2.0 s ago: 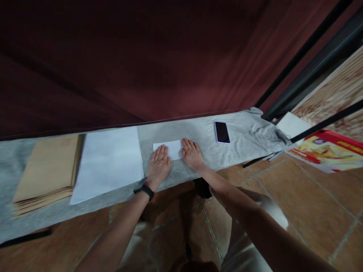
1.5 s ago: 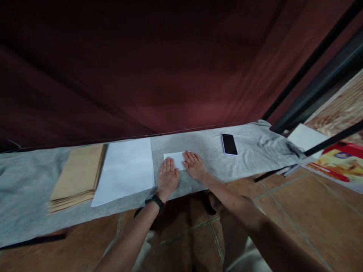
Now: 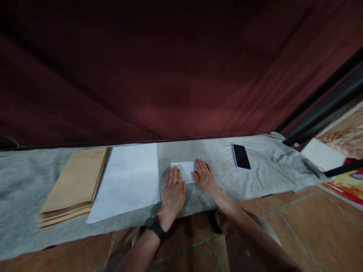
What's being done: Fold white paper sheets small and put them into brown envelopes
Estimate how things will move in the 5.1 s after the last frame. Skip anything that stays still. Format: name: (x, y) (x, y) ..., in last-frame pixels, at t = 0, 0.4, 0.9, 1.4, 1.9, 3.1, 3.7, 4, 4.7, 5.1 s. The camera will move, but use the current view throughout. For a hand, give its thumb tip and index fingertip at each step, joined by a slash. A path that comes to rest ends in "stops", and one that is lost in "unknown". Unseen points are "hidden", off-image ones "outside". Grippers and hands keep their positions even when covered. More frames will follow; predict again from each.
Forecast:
folded white paper: (184, 172) (186, 172) (185, 173) (186, 173) (192, 167) (186, 173) stops
left hand: (183, 183)/(180, 170) (187, 182)/(184, 168) (176, 177)/(174, 167) (173, 176)/(173, 165) (177, 164)/(179, 166) (196, 179)/(192, 166) (193, 185)/(188, 170) (191, 185)/(184, 171) (183, 182)/(183, 169) (185, 181)/(183, 168)
right hand: (194, 174)/(195, 163) (191, 182)/(190, 169) (191, 185)/(191, 173) (196, 185)/(187, 176) (204, 162)/(202, 161) (189, 183)/(185, 171) (195, 177)/(194, 167) (199, 177)/(197, 166) (187, 183)/(186, 171) (191, 178)/(190, 167)

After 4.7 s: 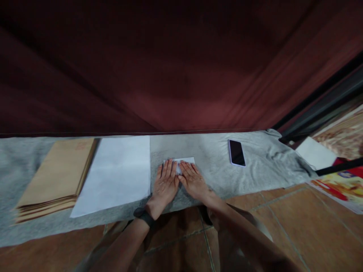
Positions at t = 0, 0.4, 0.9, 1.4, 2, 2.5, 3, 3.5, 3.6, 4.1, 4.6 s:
folded white paper: (179, 168) (179, 168) (180, 169) (181, 170) (179, 168) (180, 170) (181, 169) (181, 171) (182, 172) (180, 160) (186, 164)
left hand: (175, 177)/(176, 163) (177, 176)/(176, 163) (175, 175)/(171, 163) (177, 175)/(174, 162) (177, 177)/(176, 164) (174, 176)/(170, 163) (172, 176)/(167, 164) (172, 176)/(168, 164) (172, 175)/(167, 162) (172, 167)/(168, 161) (176, 169)/(173, 167)
right hand: (180, 178)/(179, 166) (184, 173)/(184, 162) (188, 172)/(190, 160) (189, 172)/(191, 160) (180, 175)/(181, 164) (188, 173)/(191, 160) (193, 170)/(195, 159) (188, 164)/(185, 158) (191, 164)/(186, 161) (190, 166)/(189, 165) (194, 163)/(193, 160)

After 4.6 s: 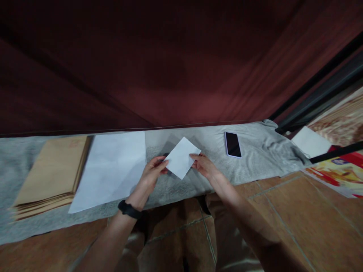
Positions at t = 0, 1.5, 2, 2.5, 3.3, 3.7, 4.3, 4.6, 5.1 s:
folded white paper: (182, 158) (175, 161) (176, 163) (178, 161) (174, 159) (177, 166) stops
left hand: (171, 163)/(169, 161) (177, 171)/(168, 158) (172, 172)/(164, 159) (182, 175)/(170, 158) (166, 162)/(160, 154) (166, 170)/(163, 160) (177, 169)/(173, 158) (183, 171)/(175, 158) (181, 172)/(170, 158)
right hand: (189, 156)/(189, 154) (181, 165)/(181, 154) (192, 159)/(191, 152) (187, 157)/(188, 161) (188, 159)/(187, 157) (190, 159)/(187, 151) (175, 174)/(172, 161) (178, 174)/(174, 161) (183, 169)/(182, 158)

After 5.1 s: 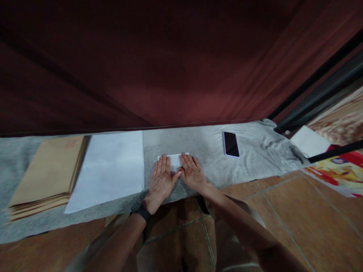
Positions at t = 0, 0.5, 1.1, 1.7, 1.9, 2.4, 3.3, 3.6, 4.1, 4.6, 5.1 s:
left hand: (179, 172)/(168, 158) (169, 172)/(162, 160) (180, 179)/(178, 165) (171, 178)/(165, 164) (175, 173)/(172, 160) (174, 170)/(172, 158) (171, 171)/(165, 159) (172, 172)/(169, 159) (172, 172)/(168, 159) (169, 172)/(166, 161) unknown
right hand: (181, 169)/(180, 157) (186, 167)/(187, 156) (181, 172)/(178, 161) (187, 169)/(186, 157) (184, 167)/(183, 156) (179, 168)/(179, 156) (187, 167)/(188, 155) (183, 169)/(182, 157) (181, 172)/(180, 160) (186, 167)/(187, 155) (187, 167)/(185, 156)

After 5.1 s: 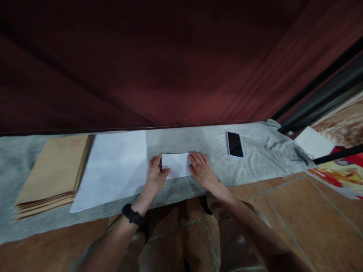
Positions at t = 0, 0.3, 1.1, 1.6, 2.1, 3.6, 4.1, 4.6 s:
folded white paper: (177, 165) (177, 166) (180, 164) (188, 163) (177, 167) stops
right hand: (190, 167)/(189, 156) (188, 169)/(187, 159) (185, 173)/(179, 159) (194, 157)/(191, 158) (193, 165)/(191, 165) (186, 169)/(184, 158) (195, 164)/(195, 153) (182, 174)/(179, 162)

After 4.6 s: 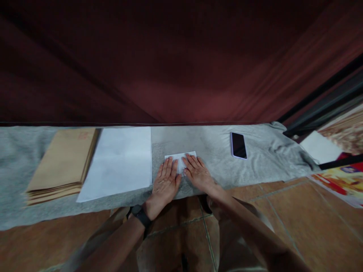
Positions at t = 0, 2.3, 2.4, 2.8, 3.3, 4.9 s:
folded white paper: (181, 163) (182, 164) (182, 164) (183, 164) (183, 164) (184, 170)
brown envelope: (64, 158) hidden hidden (133, 138) (131, 142) (170, 150)
right hand: (185, 171)/(182, 160) (195, 159)/(195, 162) (195, 159)/(195, 162) (195, 159)/(195, 161) (196, 157)/(196, 157) (190, 156)/(186, 155)

